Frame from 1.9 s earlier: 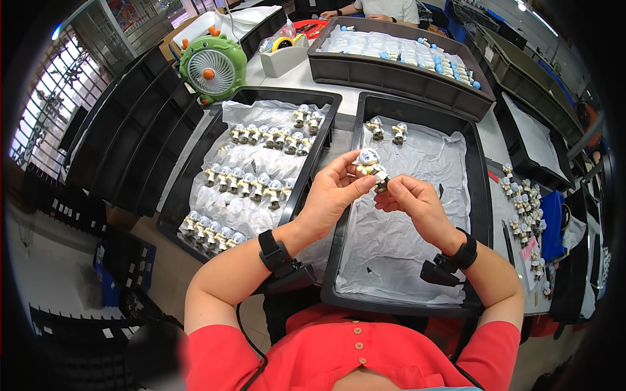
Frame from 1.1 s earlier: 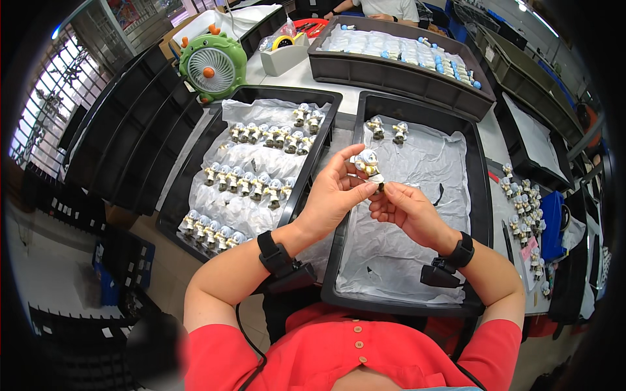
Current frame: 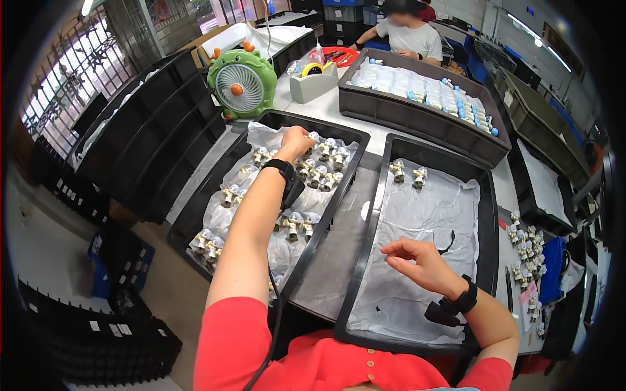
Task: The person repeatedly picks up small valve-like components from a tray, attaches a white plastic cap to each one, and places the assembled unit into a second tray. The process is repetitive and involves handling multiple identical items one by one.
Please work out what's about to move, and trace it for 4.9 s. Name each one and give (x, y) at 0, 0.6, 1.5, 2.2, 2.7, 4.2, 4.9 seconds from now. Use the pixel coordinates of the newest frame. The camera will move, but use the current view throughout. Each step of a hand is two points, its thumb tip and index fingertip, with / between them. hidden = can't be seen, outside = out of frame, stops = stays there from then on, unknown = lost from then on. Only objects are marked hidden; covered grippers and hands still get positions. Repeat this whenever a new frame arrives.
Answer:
small white figurine with pale blue head: (420, 177) (420, 176) (410, 227) (395, 228) (392, 225) (401, 224) (405, 232)
left hand: (311, 140)/(304, 136) (329, 144)/(323, 131) (405, 234)/(404, 188) (399, 239)/(396, 203) (404, 234)/(399, 200) (398, 243)/(395, 200) (393, 237)/(394, 203)
right hand: (393, 261)/(386, 252) (413, 189)/(414, 180) (413, 234)/(413, 218) (400, 242)/(400, 223) (410, 235)/(397, 222) (411, 235)/(391, 222) (397, 247)/(406, 230)

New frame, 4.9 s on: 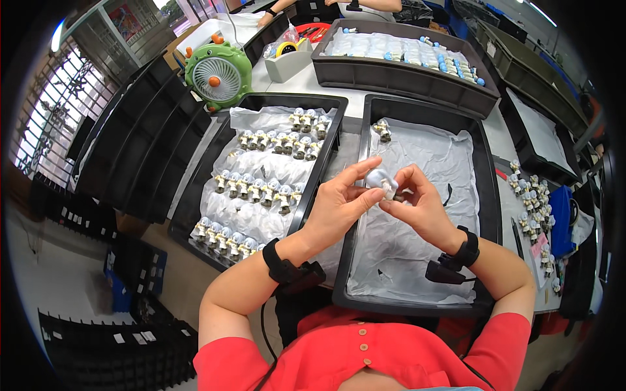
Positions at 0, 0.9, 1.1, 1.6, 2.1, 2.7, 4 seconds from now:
small white figurine with pale blue head: (382, 184) (379, 179) (379, 179) (378, 177) (376, 174) (273, 110) (282, 119)
left hand: (379, 194)/(376, 160) (371, 181)/(376, 155) (371, 181)/(375, 154) unknown
right hand: (386, 204)/(393, 187) (384, 206)/(396, 179) (386, 205)/(394, 180) (386, 202)/(394, 179) (393, 191)/(382, 181) (390, 197)/(378, 184) (393, 173)/(385, 168)

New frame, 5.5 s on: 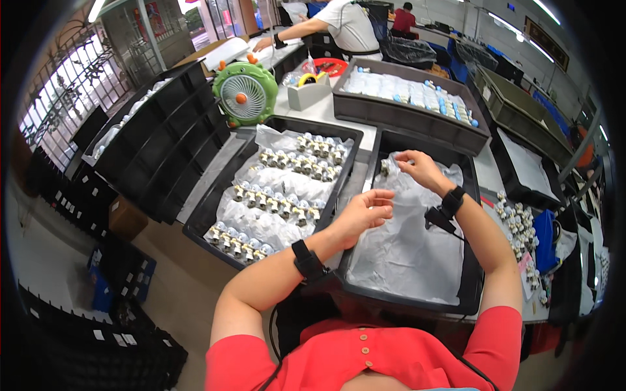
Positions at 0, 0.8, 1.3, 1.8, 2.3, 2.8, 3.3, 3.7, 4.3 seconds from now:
small white figurine with pale blue head: (386, 167) (385, 160) (398, 158) (385, 175) (379, 188) stops
left hand: (391, 209)/(394, 198) (400, 218)/(402, 211) (399, 219)/(402, 211) (389, 196)/(379, 181) (383, 195)/(379, 179) (387, 197)/(384, 177) (388, 202)/(385, 174) stops
right hand: (399, 163)/(398, 160) (382, 165)/(390, 158) (400, 160)/(407, 156) (399, 178)/(399, 177) (391, 202)/(386, 194) (389, 207)/(386, 199) stops

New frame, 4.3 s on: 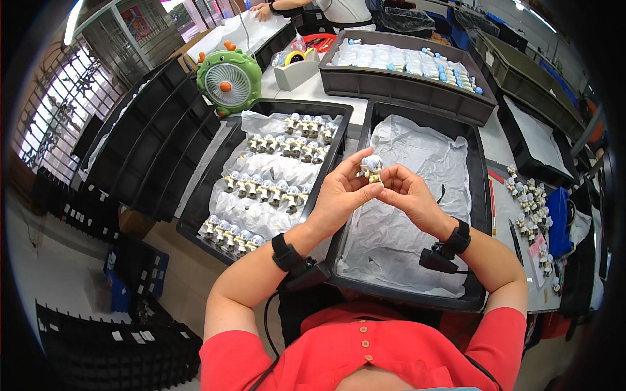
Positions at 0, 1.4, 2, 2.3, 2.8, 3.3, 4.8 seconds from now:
left hand: (379, 185)/(372, 151) (367, 170)/(371, 149) (371, 174)/(374, 147) (371, 173)/(375, 148) (369, 171)/(372, 154) (371, 171)/(366, 158) (360, 171)/(350, 156)
right hand: (380, 190)/(380, 181) (391, 180)/(374, 183) (382, 192)/(391, 179) (381, 191)/(391, 179) (380, 196)/(391, 177) (384, 190)/(390, 171) (380, 193)/(376, 183)

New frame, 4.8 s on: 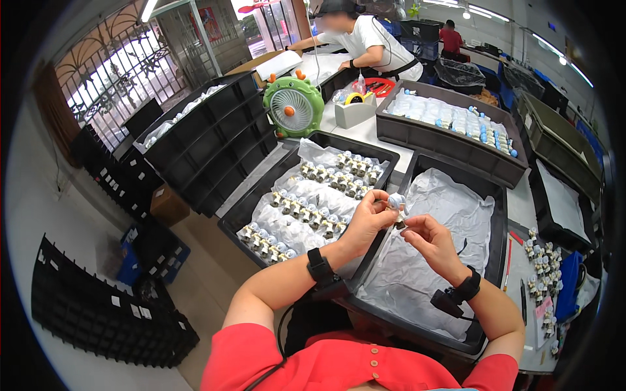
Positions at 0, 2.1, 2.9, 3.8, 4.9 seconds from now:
small white figurine with pale blue head: (397, 209) (340, 158) stops
white tissue paper liner: (428, 252) (428, 252) (428, 252) (440, 250) (442, 262)
left hand: (395, 212)/(390, 198) (339, 160)/(335, 154) (355, 188)/(362, 173) (335, 280)/(342, 264) (332, 281)/(339, 267)
right hand: (408, 234)/(407, 225) (413, 239)/(411, 233) (411, 263)/(413, 228) (429, 234)/(427, 229) (465, 235)/(471, 210)

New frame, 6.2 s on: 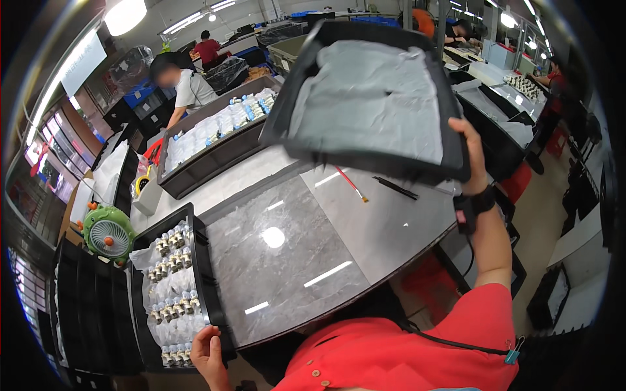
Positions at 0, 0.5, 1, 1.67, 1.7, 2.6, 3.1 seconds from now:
black plastic tray: (367, 103) (442, 74) (478, 90) (469, 142) stops
white tissue paper liner: (370, 103) (451, 76) (484, 77) (483, 78) (483, 78) hidden hidden
left hand: (215, 337)/(211, 328) (217, 340)/(211, 331) (220, 328)/(214, 319) (205, 345)/(201, 337) (196, 348)/(193, 341) unknown
right hand: (453, 120)/(442, 120) (475, 108)/(473, 88) (500, 101)/(498, 79) (486, 99)/(483, 97) (485, 98)/(481, 96) (394, 148)/(390, 138) (385, 185)/(379, 178)

